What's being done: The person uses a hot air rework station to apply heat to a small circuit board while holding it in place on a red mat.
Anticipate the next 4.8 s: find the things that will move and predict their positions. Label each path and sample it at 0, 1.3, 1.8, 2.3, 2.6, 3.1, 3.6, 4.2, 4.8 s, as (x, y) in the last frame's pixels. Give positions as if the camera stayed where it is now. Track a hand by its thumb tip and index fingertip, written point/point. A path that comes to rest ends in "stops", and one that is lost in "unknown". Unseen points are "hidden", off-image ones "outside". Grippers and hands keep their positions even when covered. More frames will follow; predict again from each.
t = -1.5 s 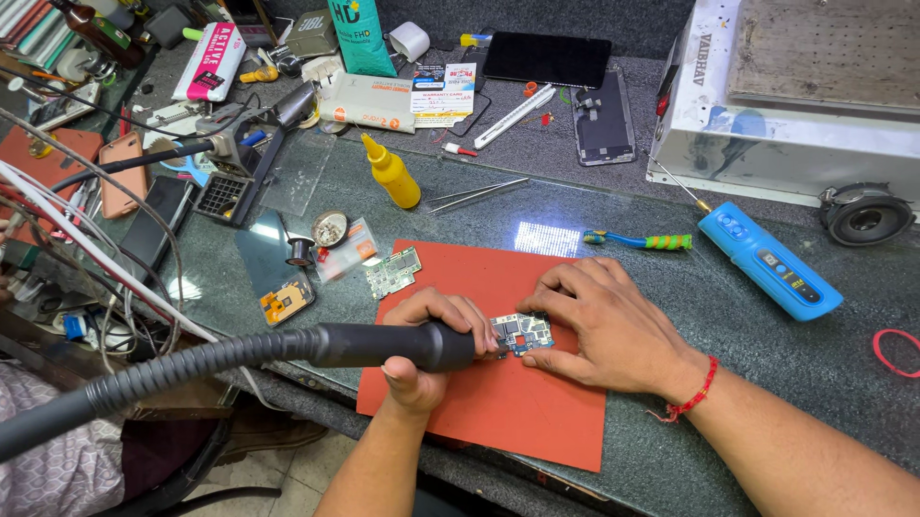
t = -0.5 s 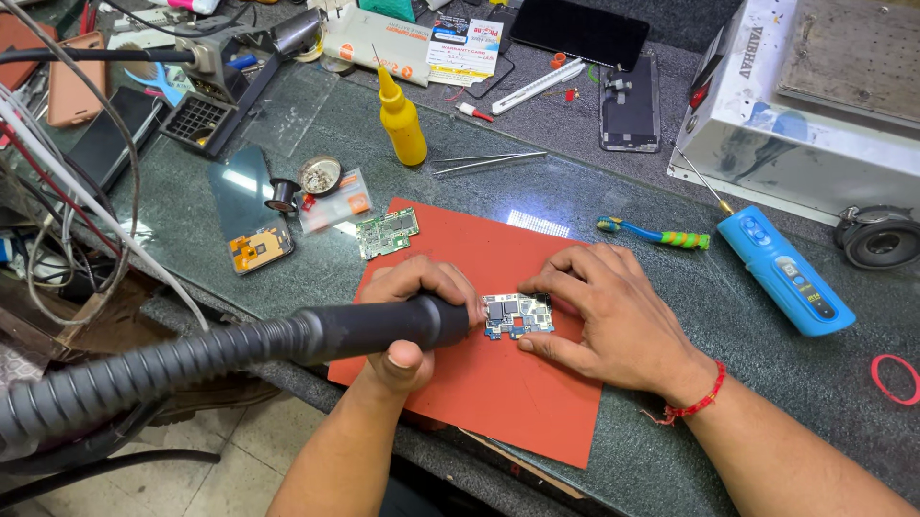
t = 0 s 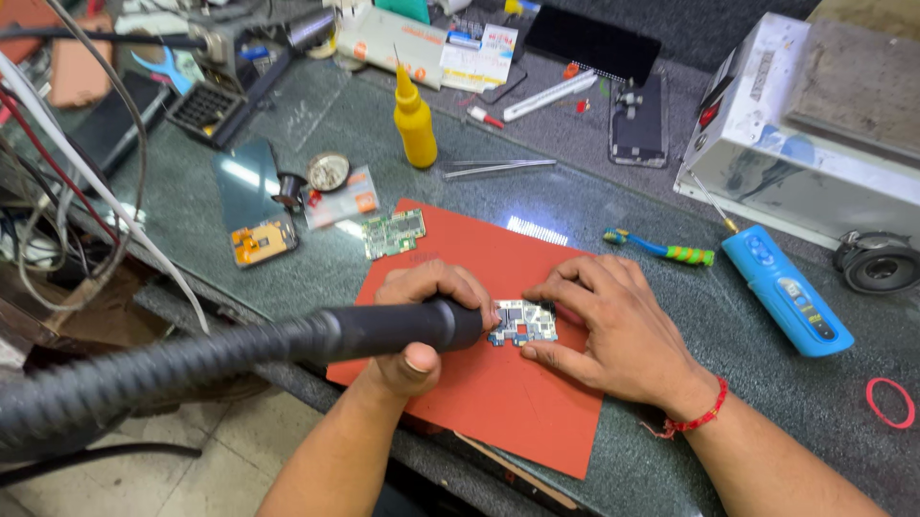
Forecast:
black hot air gun with ribbed hose: (400, 329) (389, 330) (406, 353) (382, 333) (387, 331) (396, 352) (398, 345) (385, 342) (390, 336)
left hand: (418, 367)/(469, 309) (403, 364)/(467, 313) (420, 392)/(473, 322) (402, 371)/(463, 312) (414, 363)/(463, 304) (411, 392)/(472, 325) (427, 381)/(472, 317) (398, 386)/(463, 315) (415, 374)/(462, 318)

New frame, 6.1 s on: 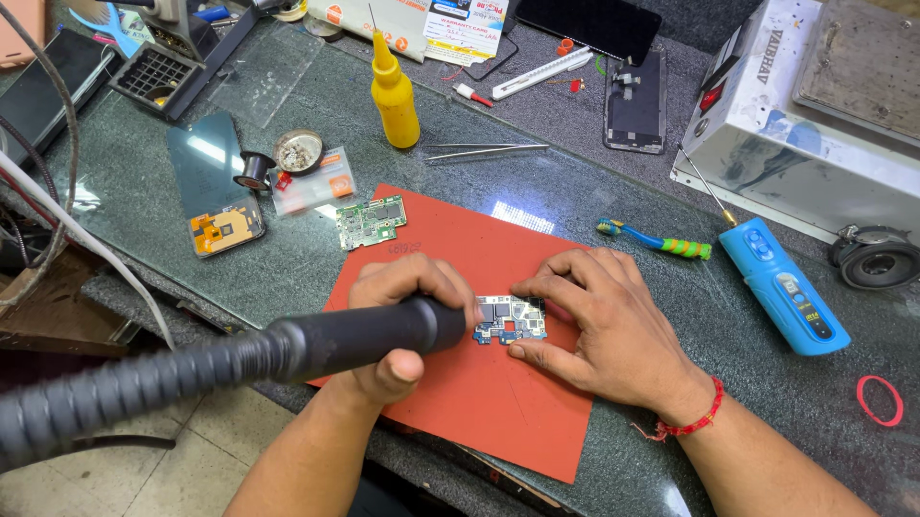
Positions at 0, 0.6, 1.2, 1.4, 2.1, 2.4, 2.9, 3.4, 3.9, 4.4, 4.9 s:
black hot air gun with ribbed hose: (374, 336) (357, 334) (366, 336) (365, 314) (362, 312) (366, 319) (349, 321) (366, 341) (347, 328) (358, 359) (357, 359)
left hand: (403, 384)/(452, 312) (375, 382)/(442, 310) (376, 377)/(451, 315) (381, 356)/(446, 303) (388, 345)/(447, 302) (403, 351)/(444, 300) (358, 352)/(441, 291) (390, 386)/(446, 307) (350, 361)/(433, 297) (359, 410)/(447, 326) (351, 418)/(451, 340)

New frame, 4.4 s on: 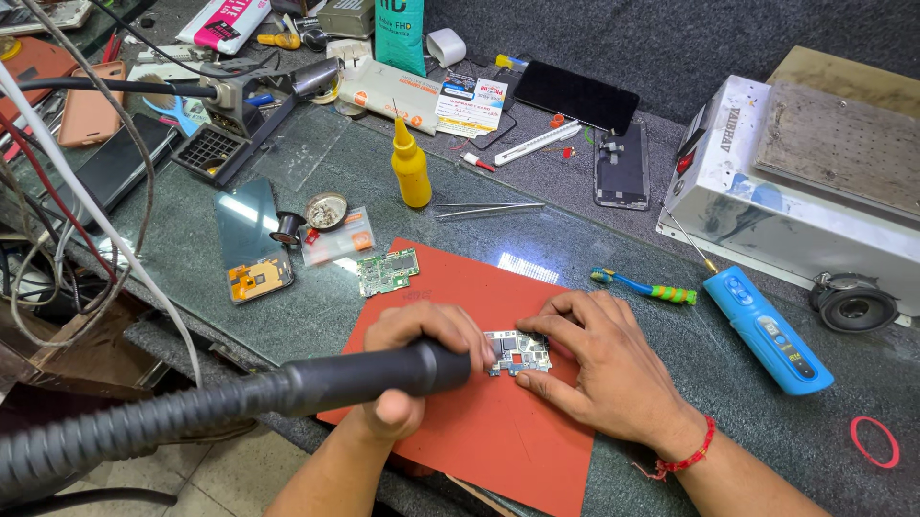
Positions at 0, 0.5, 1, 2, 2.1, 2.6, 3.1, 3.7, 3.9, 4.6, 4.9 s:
black hot air gun with ribbed hose: (381, 376) (381, 376) (378, 366) (385, 362) (388, 379) (395, 389) (387, 375) (393, 358) (391, 360) (384, 348) (390, 357)
left hand: (385, 412)/(455, 353) (377, 419)/(459, 366) (374, 398)/(454, 356) (404, 397)/(455, 344) (403, 418)/(460, 358) (407, 438)/(465, 369) (390, 419)/(460, 365) (407, 395)/(457, 351) (409, 392)/(456, 341) (394, 375)/(452, 342) (405, 384)/(459, 342)

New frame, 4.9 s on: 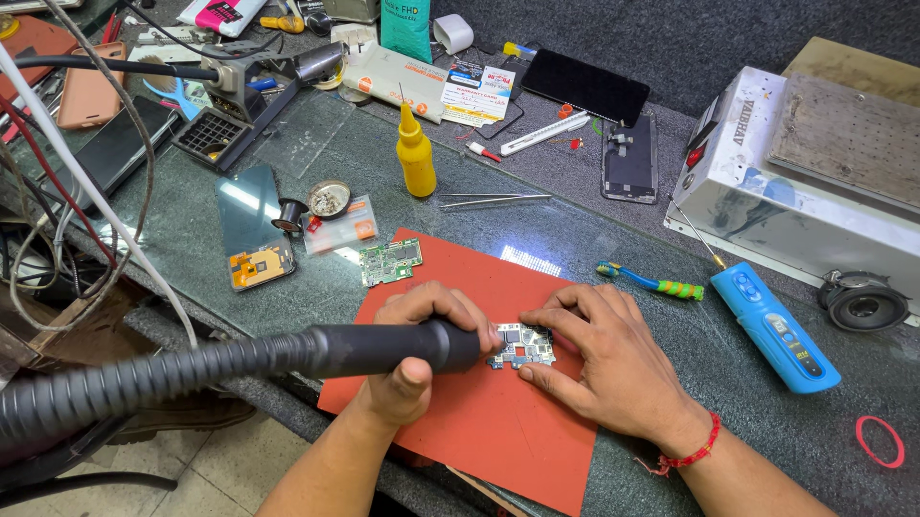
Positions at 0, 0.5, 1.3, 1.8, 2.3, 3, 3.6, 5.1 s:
black hot air gun with ribbed hose: (394, 349) (402, 355) (394, 357) (393, 361) (394, 361) (396, 352) (404, 358) (408, 330)
left hand: (410, 376)/(464, 335) (419, 388)/(471, 342) (411, 391)/(465, 337) (405, 396)/(462, 348) (407, 395)/(462, 349) (420, 380)/(465, 332) (427, 392)/(472, 336) (417, 357)/(470, 332)

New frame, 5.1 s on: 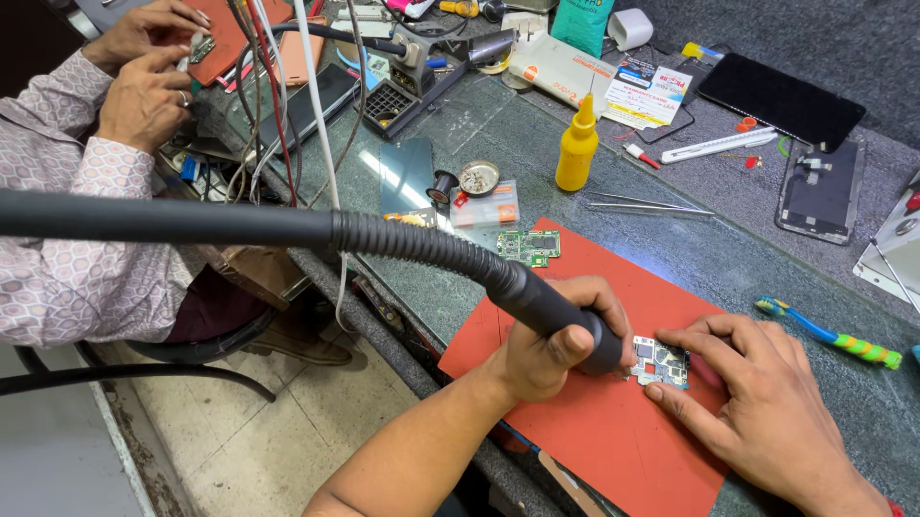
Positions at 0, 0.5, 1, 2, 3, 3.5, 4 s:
black hot air gun with ribbed hose: (558, 319) (550, 317) (545, 316) (553, 327) (557, 346) (549, 333) (545, 320)
left hand: (575, 346)/(614, 336) (553, 336)/(609, 339) (558, 337)/(611, 324) (567, 355)/(615, 337) (574, 389)/(620, 361) (562, 356)/(611, 340) (553, 337)/(603, 338)

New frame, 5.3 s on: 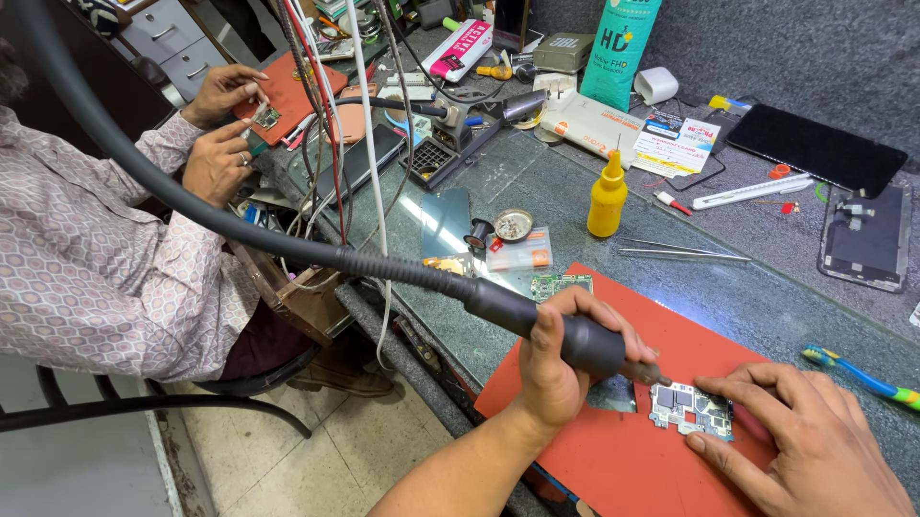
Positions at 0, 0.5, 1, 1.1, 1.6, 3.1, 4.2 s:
black hot air gun with ribbed hose: (549, 327) (575, 361) (578, 373) (569, 362) (556, 345) (584, 377) (566, 370)
left hand: (537, 314)/(607, 331) (580, 377)/(637, 367) (589, 401)/(638, 389) (572, 377)/(633, 378) (564, 353)/(623, 353) (607, 417)/(651, 379) (576, 401)/(635, 361)

